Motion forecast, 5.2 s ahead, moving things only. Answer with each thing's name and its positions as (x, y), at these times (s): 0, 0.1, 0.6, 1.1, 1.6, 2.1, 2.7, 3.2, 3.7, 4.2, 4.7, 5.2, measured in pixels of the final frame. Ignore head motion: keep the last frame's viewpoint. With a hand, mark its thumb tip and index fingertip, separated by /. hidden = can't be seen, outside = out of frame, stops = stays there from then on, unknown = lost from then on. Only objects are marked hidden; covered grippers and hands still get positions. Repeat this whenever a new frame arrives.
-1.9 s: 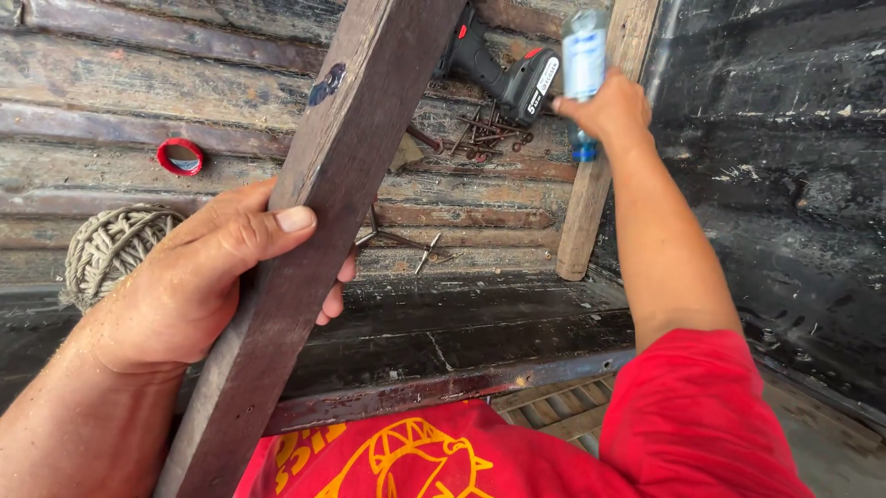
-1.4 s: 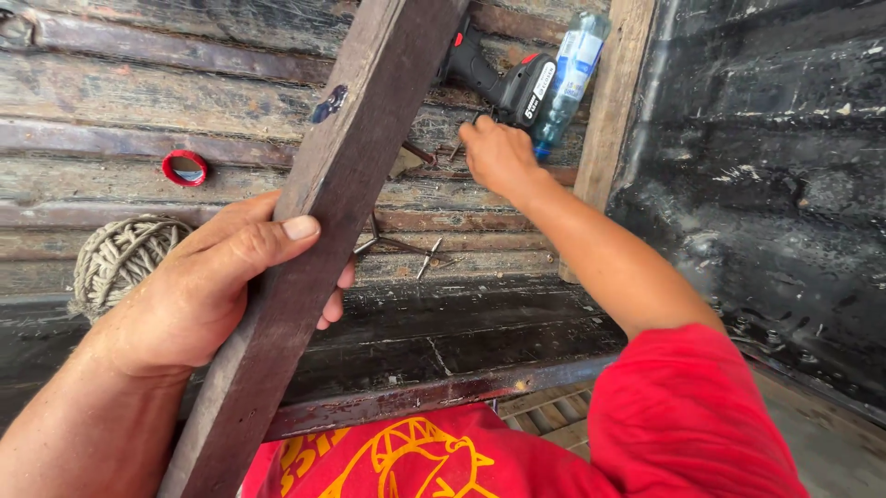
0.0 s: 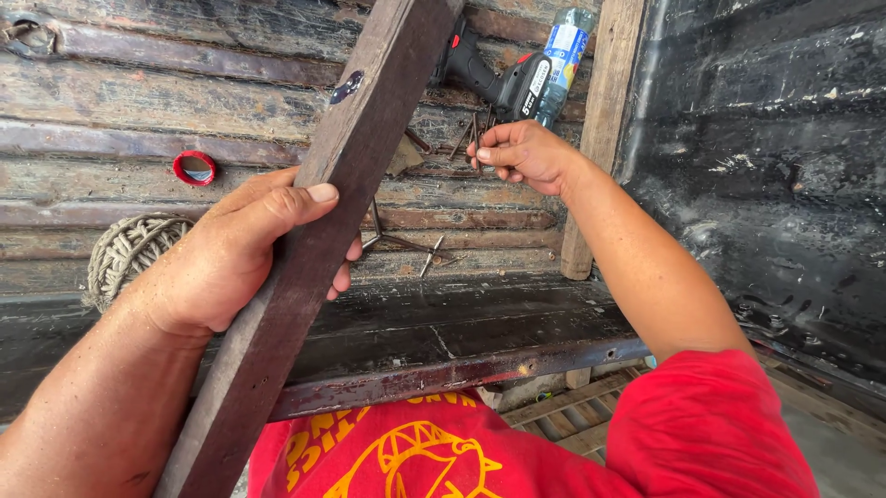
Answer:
dark brown wooden beam: (357, 145) (357, 145) (375, 133) (435, 137) (467, 159) (487, 179) (471, 160) (497, 159) (499, 170) (504, 192) (493, 219) (482, 228)
long rusty bolt: (476, 142) (476, 142) (494, 173) (421, 189) (393, 199) (400, 208) (445, 325) (410, 346) (404, 349) (402, 339) (384, 340) (382, 342)
left hand: (320, 193)/(347, 215) (323, 192)/(347, 212) (339, 184)/(368, 197) (359, 225)/(419, 192) (400, 215)/(411, 244) (386, 254)/(422, 246) (364, 215)/(423, 223) (428, 213)/(436, 223) (431, 236)/(440, 230) (447, 271)/(459, 233) (442, 295)/(447, 255) (434, 302)/(448, 253)
right hand: (478, 153)/(474, 153) (477, 154)/(475, 155) (503, 194)/(500, 191) (436, 229)/(452, 199) (424, 256)/(435, 236) (424, 262)/(441, 245) (469, 380)/(489, 375) (433, 394)/(459, 391) (428, 390)/(451, 386) (416, 377)/(434, 362) (410, 373)/(392, 385) (419, 367)/(395, 381)

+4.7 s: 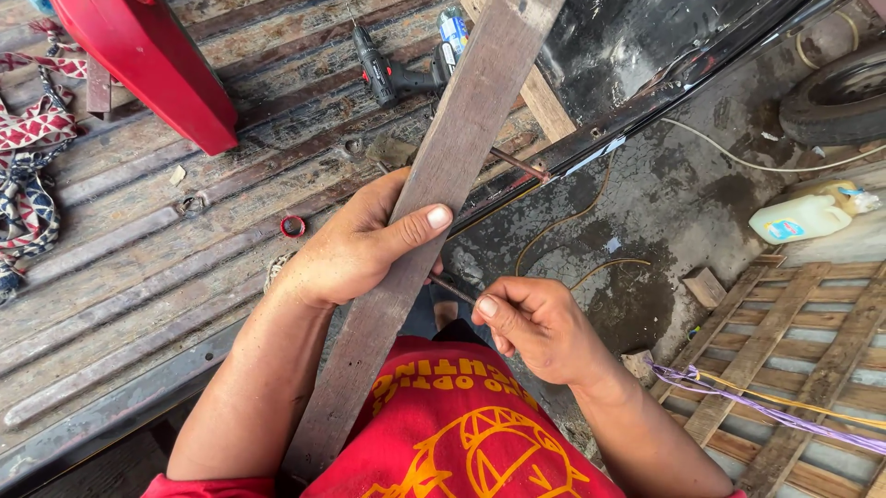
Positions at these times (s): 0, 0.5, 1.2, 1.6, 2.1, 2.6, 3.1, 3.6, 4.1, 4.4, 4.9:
dark brown wooden beam: (454, 152) (454, 164) (456, 174) (448, 171) (457, 181) (446, 181) (438, 180) (439, 180) (431, 185) (419, 180) (415, 178)
long rusty bolt: (455, 290) (455, 293) (455, 298) (458, 295) (452, 309) (445, 301) (447, 299) (447, 303) (442, 308) (436, 296) (434, 303)
left hand: (443, 211)/(451, 199) (445, 222)/(454, 200) (447, 230)/(457, 205) (439, 225)/(445, 203) (446, 235)/(452, 213) (438, 232)/(443, 213) (432, 234)/(439, 219) (433, 234)/(436, 225) (421, 236)/(430, 218) (413, 234)/(418, 220) (409, 240)/(415, 213)
right hand: (485, 303)/(482, 323) (490, 296)/(482, 319) (482, 297)/(484, 331) (460, 316)/(470, 285) (475, 313)/(473, 342) (463, 309)/(465, 318) (459, 313)/(467, 296) (467, 308)/(460, 307) (467, 299)/(466, 330) (449, 313)/(455, 289) (450, 314)/(454, 315)

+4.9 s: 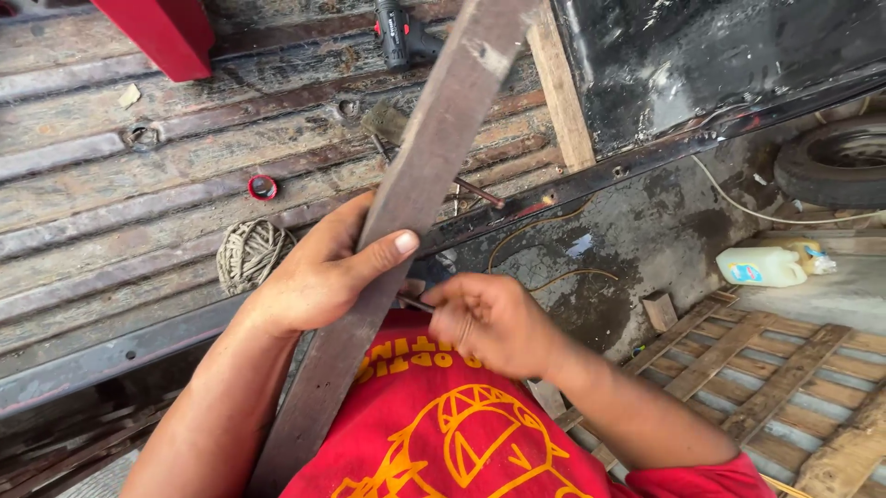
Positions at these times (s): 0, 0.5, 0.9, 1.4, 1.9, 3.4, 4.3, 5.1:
dark brown wooden beam: (424, 169) (401, 163) (332, 152) (148, 186) (60, 127) (721, 284) (704, 260) (653, 258)
long rusty bolt: (419, 304) (413, 298) (401, 283) hidden hidden (687, 388) (686, 367) (702, 369)
Y-shaped socket wrench: (386, 159) (386, 159) (386, 159) (409, 245) (419, 182) outside outside outside
left hand: (408, 238)/(415, 205) (393, 233)/(395, 205) (340, 223)/(346, 196) (200, 275)/(203, 225) (123, 229)/(164, 178) (679, 406)/(693, 343) (677, 366)/(686, 321) (645, 340)/(651, 303)
right hand: (436, 320)/(438, 319) (434, 298)/(438, 307) (451, 242)/(455, 222) (432, 249)/(418, 247) (434, 167)/(426, 152) outside outside (885, 481)/outside

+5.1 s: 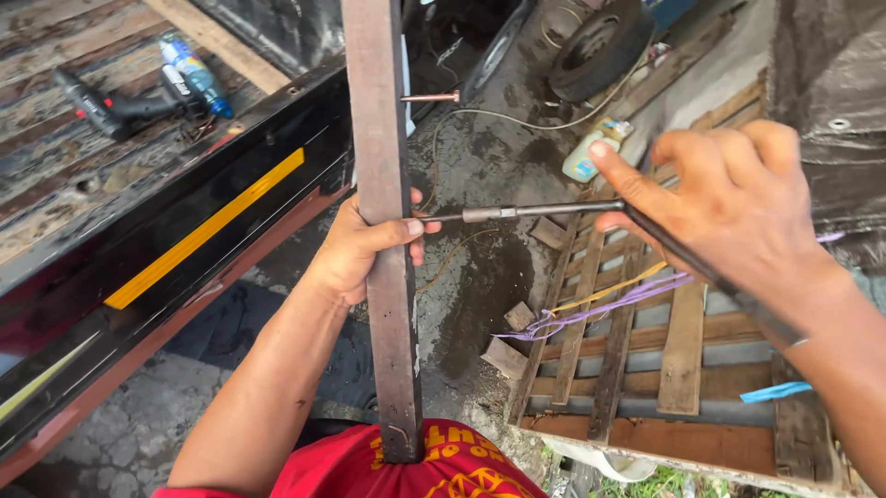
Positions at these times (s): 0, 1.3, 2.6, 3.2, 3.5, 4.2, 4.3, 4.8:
dark brown wooden beam: (381, 159) (358, 164) (333, 175) (324, 180) (322, 187) (345, 200) (349, 203) (371, 224)
long rusty bolt: (443, 217) (444, 261) (419, 237) (411, 241) (409, 241) (420, 259) (426, 267) (430, 286)
Y-shaped socket wrench: (622, 206) (646, 299) (575, 216) (563, 222) (563, 216) (574, 240) (580, 250) (579, 268)
left hand: (416, 225)/(416, 197) (417, 286)/(413, 233) (395, 249)/(388, 222) (389, 251)/(379, 226) (387, 253)/(378, 227) (406, 272)/(397, 246) (408, 278)/(399, 251) (412, 299)/(409, 276)
right hand: (608, 222)/(599, 153) (617, 312)/(574, 263) (594, 216)/(637, 111) (580, 218)/(571, 146) (574, 202)/(548, 168) (538, 246)/(498, 225) (539, 259)/(508, 233) (545, 274)/(541, 297)

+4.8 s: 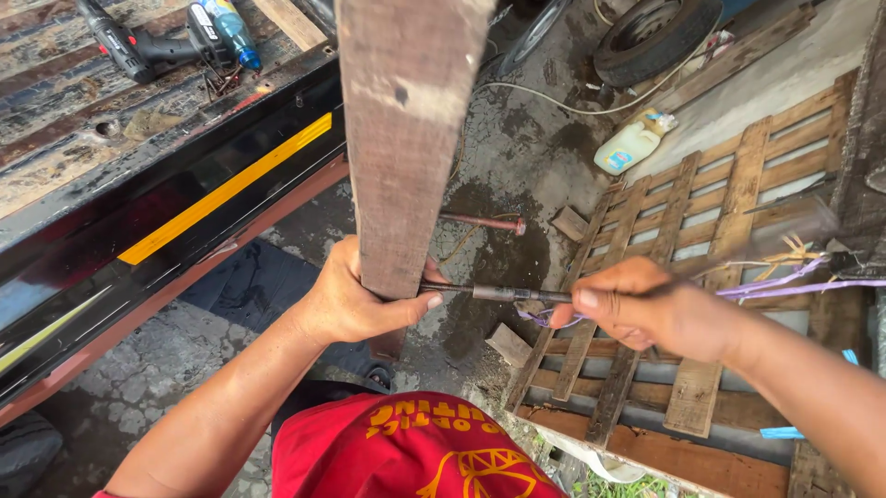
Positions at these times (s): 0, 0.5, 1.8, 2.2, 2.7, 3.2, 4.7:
dark brown wooden beam: (397, 214) (406, 211) (379, 177) (381, 172) (346, 129) (400, 147) (414, 145)
long rusty bolt: (448, 288) (445, 280) (444, 259) (443, 256) (419, 217) (450, 245) (454, 237)
Y-shaped socket wrench: (616, 297) (605, 295) (628, 288) (622, 273) (635, 230) (649, 283) (635, 292)
left hand: (430, 303)/(430, 278) (428, 299)/(431, 275) (426, 270)/(424, 236) (425, 266)/(422, 234) (397, 225)/(394, 188) (362, 195)/(430, 212) (420, 203)/(440, 206)
right hand: (579, 298)/(566, 318) (567, 282)/(546, 287) (590, 289)/(573, 267) (591, 258)/(563, 240) (641, 269)/(723, 219) (620, 282)/(625, 273) (649, 324)/(624, 291)

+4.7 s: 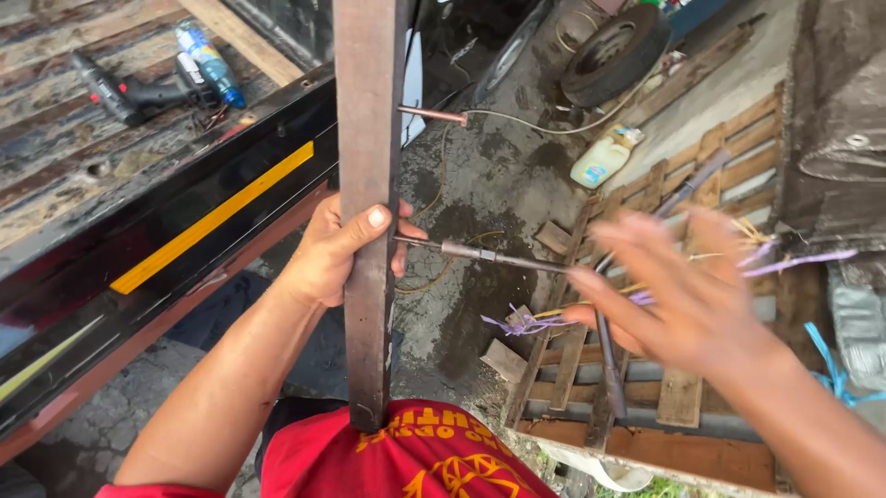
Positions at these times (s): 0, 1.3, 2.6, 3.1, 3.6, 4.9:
dark brown wooden beam: (368, 159) (467, 190) (446, 275) (452, 309) (429, 369) (438, 319)
long rusty bolt: (419, 242) (476, 247) hidden hidden hidden hidden
Y-shaped socket wrench: (595, 274) (607, 287) (514, 223) (522, 356) (481, 337) (491, 304)
left hand: (380, 213)/(402, 214) (457, 212)/(479, 232) (455, 254)/(463, 273) (442, 325)/(442, 332) (443, 351)/(438, 376) (435, 317)/(430, 344)
right hand: (609, 302)/(587, 275) (624, 251)/(608, 267) (542, 303)/(513, 241) (501, 365)/(527, 377) (528, 381)/(451, 302) (456, 309)/(489, 298)

